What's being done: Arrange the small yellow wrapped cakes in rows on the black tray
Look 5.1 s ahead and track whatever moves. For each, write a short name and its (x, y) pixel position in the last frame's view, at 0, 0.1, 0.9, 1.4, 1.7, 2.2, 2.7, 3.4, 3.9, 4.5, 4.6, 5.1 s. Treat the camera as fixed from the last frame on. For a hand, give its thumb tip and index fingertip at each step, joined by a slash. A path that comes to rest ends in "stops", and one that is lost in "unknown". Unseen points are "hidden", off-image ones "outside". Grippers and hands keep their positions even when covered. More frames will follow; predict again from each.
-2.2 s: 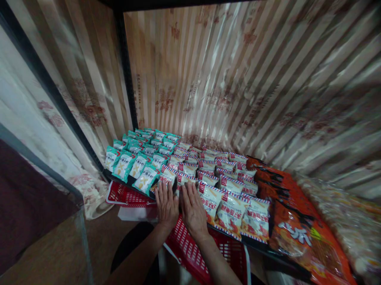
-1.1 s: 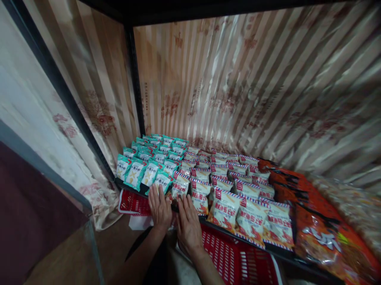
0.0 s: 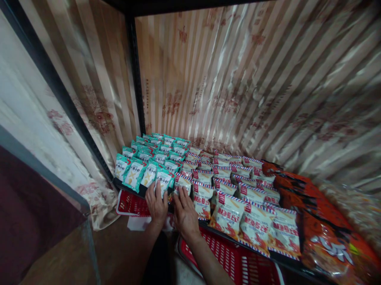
left hand: (165, 191)/(159, 181) (165, 191)/(159, 181) (166, 193)/(161, 181) (167, 193)/(164, 181) (168, 193)/(166, 181) (170, 196)/(167, 184) (171, 195)/(170, 185) (209, 230)/(216, 218) (234, 238)/(240, 223) (245, 242)/(253, 229) (247, 244)/(257, 232) (252, 247)/(261, 234)
right hand: (178, 205)/(174, 193) (179, 205)/(174, 193) (180, 202)/(174, 196) (222, 224)/(238, 216) (222, 225)/(235, 214) (220, 222)/(229, 209) (222, 222)/(230, 209) (250, 236)/(270, 227) (254, 233)/(272, 224) (264, 240)/(283, 233) (274, 243)/(297, 237) (278, 248)/(291, 236)

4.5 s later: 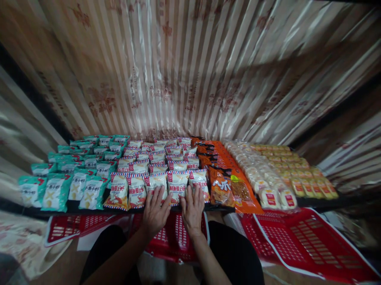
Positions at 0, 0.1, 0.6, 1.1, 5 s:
left hand: (170, 206)/(173, 194) (172, 207)/(175, 195) (175, 208)/(178, 195) (200, 230)/(205, 215) unknown
right hand: (183, 198)/(190, 187) (189, 197)/(197, 186) (192, 199)/(195, 187) (219, 202)/(230, 192) unknown

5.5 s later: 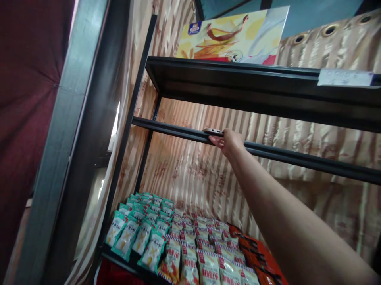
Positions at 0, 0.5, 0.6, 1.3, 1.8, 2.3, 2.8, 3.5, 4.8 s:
smartphone in a pale case: (214, 131) (214, 132) (215, 132) (227, 172) (215, 254) outside outside outside outside
right hand: (223, 133)/(221, 131) (227, 134)/(231, 133) (229, 135)/(233, 135) (249, 188)/(243, 180) outside/(232, 278) outside outside outside outside

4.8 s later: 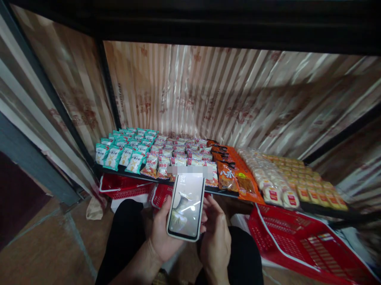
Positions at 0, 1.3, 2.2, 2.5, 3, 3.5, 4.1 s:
smartphone in a pale case: (186, 203) (187, 180) (191, 182) stops
left hand: (171, 193)/(197, 198) (173, 173)/(192, 174) (178, 175)/(196, 175) (178, 175)/(193, 174) stops
right hand: (222, 212)/(208, 199) (224, 186)/(213, 177) (225, 194)/(212, 182) (228, 195)/(208, 182) (216, 199)/(197, 187) stops

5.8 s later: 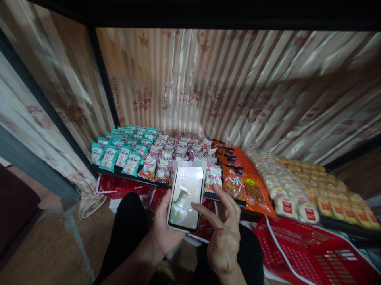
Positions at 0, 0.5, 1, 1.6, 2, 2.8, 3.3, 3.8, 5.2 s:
right hand: (219, 232)/(194, 207) (218, 229)/(193, 206) (210, 226)/(188, 207) (220, 190)/(223, 163) (242, 203)/(245, 172) (245, 213)/(242, 181) (244, 214)/(236, 184) (243, 214)/(233, 183) (242, 220)/(222, 187)

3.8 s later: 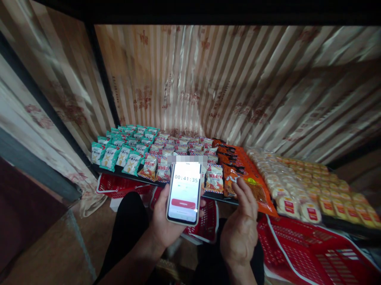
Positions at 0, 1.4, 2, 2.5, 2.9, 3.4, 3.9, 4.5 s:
smartphone in a pale case: (185, 192) (187, 198) (206, 204) (216, 200) (214, 195) (204, 189) (201, 188) (202, 196)
left hand: (169, 184)/(192, 181) (170, 191)/(193, 186) (189, 195)/(211, 190) (199, 191)/(222, 189) (198, 186)/(221, 184) (188, 180)/(209, 178) (187, 179)/(207, 177) (188, 187)/(208, 184)
right hand: (245, 215)/(234, 183) (243, 221)/(223, 187) (265, 224)/(241, 193) (267, 219)/(243, 193) (260, 213)/(234, 190) (248, 203)/(226, 183) (245, 206)/(223, 184) (246, 213)/(223, 191)

